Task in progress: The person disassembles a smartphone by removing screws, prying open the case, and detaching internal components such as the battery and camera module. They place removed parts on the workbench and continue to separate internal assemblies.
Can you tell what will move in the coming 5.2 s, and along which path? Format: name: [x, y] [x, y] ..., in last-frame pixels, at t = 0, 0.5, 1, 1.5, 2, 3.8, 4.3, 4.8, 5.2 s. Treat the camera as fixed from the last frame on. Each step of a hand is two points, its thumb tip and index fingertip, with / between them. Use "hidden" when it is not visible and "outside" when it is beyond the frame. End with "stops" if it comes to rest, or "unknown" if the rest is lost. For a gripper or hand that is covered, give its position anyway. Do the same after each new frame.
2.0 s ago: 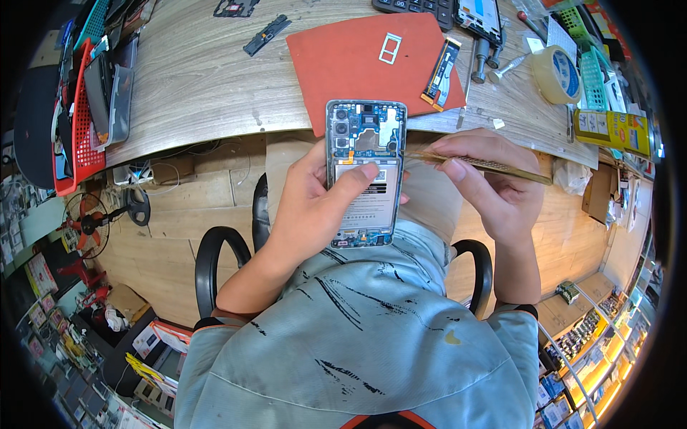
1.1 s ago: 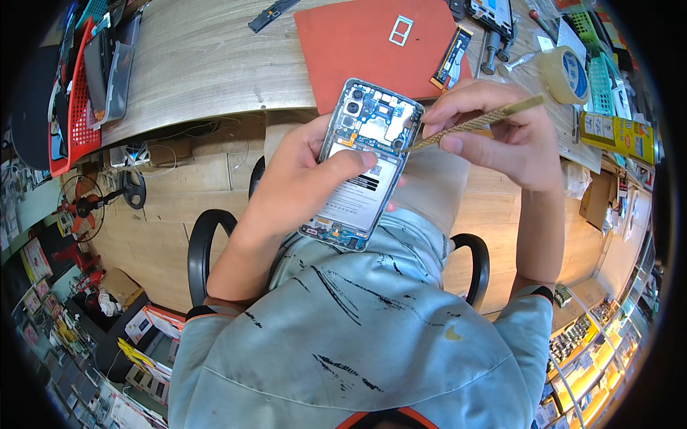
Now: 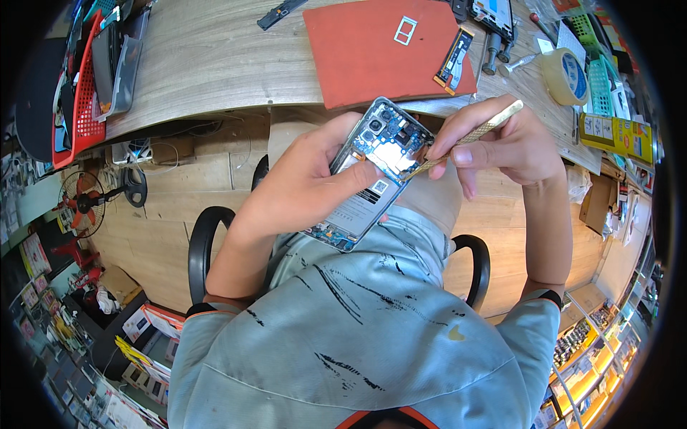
opened smartphone frame: [365, 175] [374, 162] [373, 159] [385, 170] [369, 135] [386, 126] [376, 126] [370, 125] [370, 122]
phone motherboard: [391, 144] [391, 135] [409, 140] [525, 76] [490, 65] [457, 110] [505, 67] [521, 48] [522, 54]
gold tweezers: [466, 139] [475, 155] [486, 172] [499, 141] [511, 106] [522, 117] [542, 109] [541, 106] [540, 103]
white-labelled phone battery: [359, 206] [367, 195] [373, 197] [379, 205] [372, 173] [390, 165] [374, 155] [371, 152] [372, 149]
left hand: [384, 171]/[392, 143] [379, 163]/[374, 116] [379, 164]/[369, 104] [402, 167]/[377, 81] [396, 124]/[373, 39] [395, 106]/[409, 120] [363, 105]/[373, 37] [352, 116]/[341, 20] [355, 113]/[335, 17]
right hand: [455, 158]/[436, 151] [420, 184]/[452, 125] [409, 180]/[466, 139] [538, 133]/[509, 65] [484, 129]/[498, 52] [434, 152]/[514, 77] [493, 105]/[527, 45] [545, 83]/[496, 37] [523, 99]/[509, 42]

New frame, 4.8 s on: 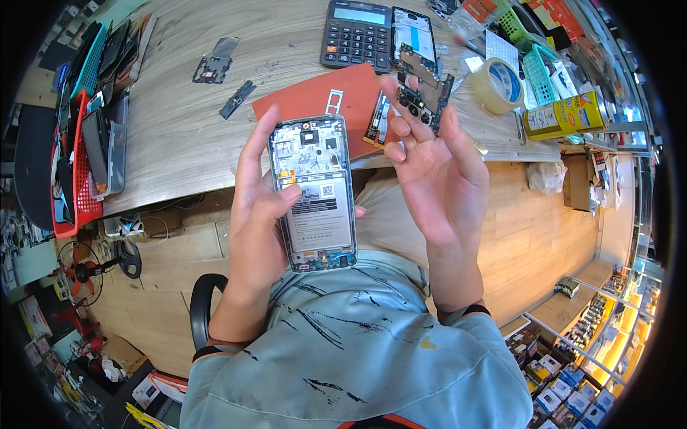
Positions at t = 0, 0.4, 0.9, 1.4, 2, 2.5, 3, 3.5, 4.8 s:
opened smartphone frame: [313, 193] [313, 191] [313, 191] [313, 195] [303, 209] [313, 210] [331, 226] [340, 226] [342, 211]
phone motherboard: [423, 91] [419, 99] [412, 112] [385, 121] [331, 105] stops
gold tweezers: [455, 133] [455, 131] [451, 126] [451, 138] [374, 109] [415, 173] [446, 203] [429, 193] [406, 189]
white-labelled phone battery: [318, 214] [319, 212] [318, 212] [316, 217] [307, 233] [316, 233] [320, 253] [320, 260] hidden
left hand: [296, 191]/[280, 108] [298, 188]/[275, 107] [305, 191]/[273, 106] [305, 183]/[268, 106] [272, 185]/[299, 150] [270, 186]/[329, 175] [298, 199]/[355, 218] [309, 216]/[352, 233] [333, 225]/[339, 184]
right hand: [458, 110]/[411, 82] [432, 137]/[422, 83] [419, 158]/[427, 82] [376, 164]/[437, 85] [343, 124]/[354, 78] [397, 182]/[383, 143] [435, 227]/[407, 206] [409, 213]/[387, 202] [379, 200]/[364, 207]

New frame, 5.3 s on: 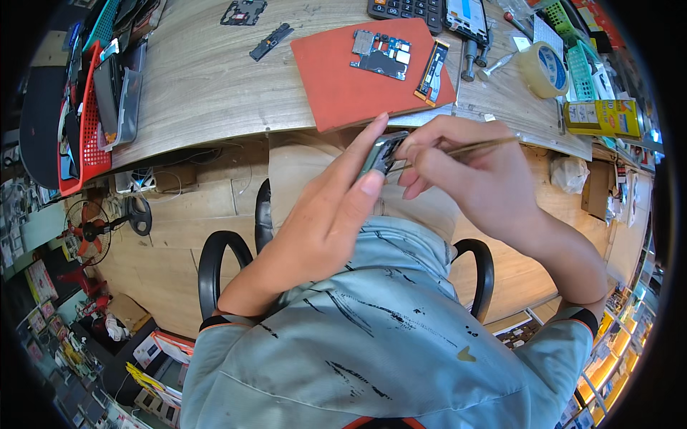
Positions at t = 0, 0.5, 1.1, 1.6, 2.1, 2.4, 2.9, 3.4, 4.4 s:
opened smartphone frame: [382, 157] [380, 162] [375, 159] [336, 175] [344, 167] [338, 171] [363, 197] [365, 197] [372, 184]
gold tweezers: [456, 151] [450, 143] [451, 130] [538, 140] [529, 157] [529, 155] [523, 114] [546, 113] [510, 106]
white-labelled phone battery: hidden hidden hidden [334, 203] [344, 195] [341, 200] [368, 226] [367, 226] [392, 209]
left hand: [372, 176]/[377, 125] [374, 178]/[374, 118] [369, 177]/[372, 116] [294, 139]/[359, 136] [299, 128]/[367, 131] [288, 133]/[358, 124] [324, 162]/[354, 113] [333, 154]/[372, 115] [344, 196]/[360, 101]
right hand: [417, 154]/[404, 157] [415, 150]/[401, 159] [409, 137]/[399, 153] [492, 132]/[470, 128] [495, 161]/[473, 148] [484, 143]/[479, 121] [507, 120]/[510, 94] [535, 132]/[526, 94] [572, 131]/[577, 128]

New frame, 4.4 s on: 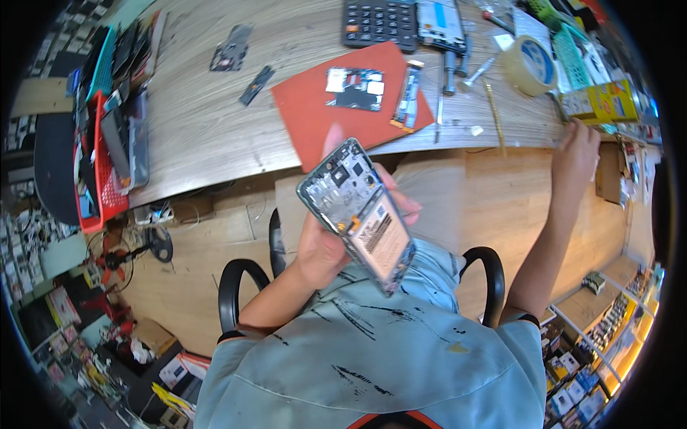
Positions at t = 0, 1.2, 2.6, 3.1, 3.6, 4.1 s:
opened smartphone frame: [359, 214] [355, 236] [347, 231] [350, 229] [352, 226] [358, 221]
silver blade knife: [560, 109] [467, 274] [400, 294] [378, 278] [361, 275] [359, 267]
white-labelled phone battery: [379, 236] [376, 206] [368, 203] [371, 201] [373, 199] [377, 196]
left hand: [325, 233]/[346, 133] [410, 275]/[262, 178] [317, 252]/[308, 193] [271, 229]/[332, 196] [215, 238]/[331, 200] [250, 265]/[351, 210]
right hand: [570, 123]/[574, 119] [436, 294]/[466, 230] [380, 330]/[408, 298] [374, 322]/[402, 308] [362, 317]/[387, 311] [362, 303]/[378, 303]

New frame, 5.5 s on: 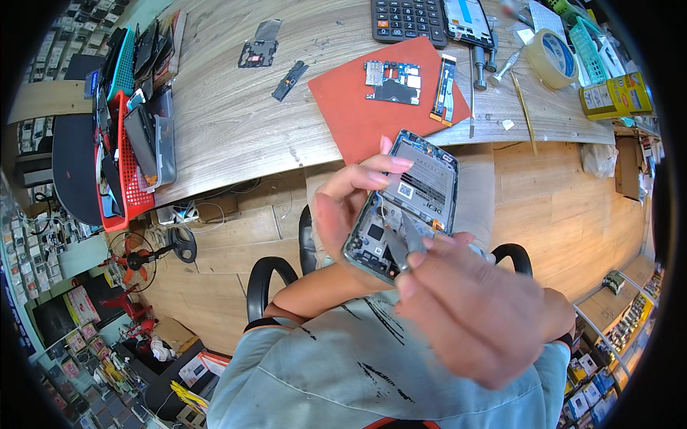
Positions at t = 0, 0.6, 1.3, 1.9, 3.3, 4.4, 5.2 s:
opened smartphone frame: [404, 208] [402, 209] [405, 213] [406, 209] [387, 237] [347, 224] [355, 198]
silver blade knife: [397, 249] [394, 251] [466, 282] [461, 314] hidden [374, 70] [518, 129]
white-labelled phone battery: [422, 187] [421, 186] [422, 187] [423, 185] hidden [358, 252] [364, 222]
left hand: [323, 252]/[387, 200] [329, 249]/[374, 197] [342, 239]/[372, 196] [353, 226]/[372, 195] [445, 276]/[290, 155] [263, 214]/[364, 139] [272, 179]/[388, 153]
right hand: [403, 295]/[411, 287] [410, 290]/[412, 279] [432, 275]/[440, 248] [423, 274]/[433, 260] [413, 214]/[390, 195] [364, 87]/[376, 72] [502, 140]/[466, 90]

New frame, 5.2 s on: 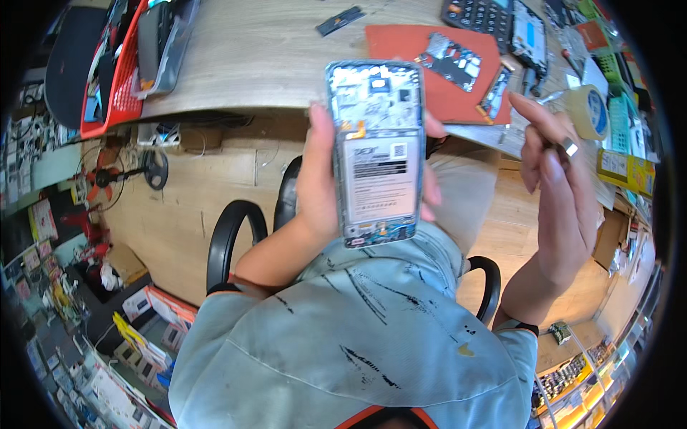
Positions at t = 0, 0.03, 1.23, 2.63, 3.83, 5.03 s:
opened smartphone frame: [377, 152] [374, 153] [394, 156] [390, 144] [387, 136] [386, 146]
gold tweezers: [559, 121] [559, 121] [559, 121] [489, 229] [438, 245] [450, 248]
silver blade knife: [562, 148] [563, 141] [565, 115] [567, 123] stops
white-labelled phone battery: [379, 180] [379, 179] [396, 184] [395, 161] [392, 149] [404, 166]
left hand: [293, 103]/[423, 120] [292, 102]/[422, 120] [320, 97]/[446, 137] [325, 77]/[435, 110] [330, 71]/[433, 108] [328, 84]/[426, 106]
right hand: [546, 151]/[523, 94] [545, 144]/[526, 93] [548, 133]/[555, 137] [450, 248]/[460, 216] [428, 250]/[432, 234] [434, 226]/[430, 221]

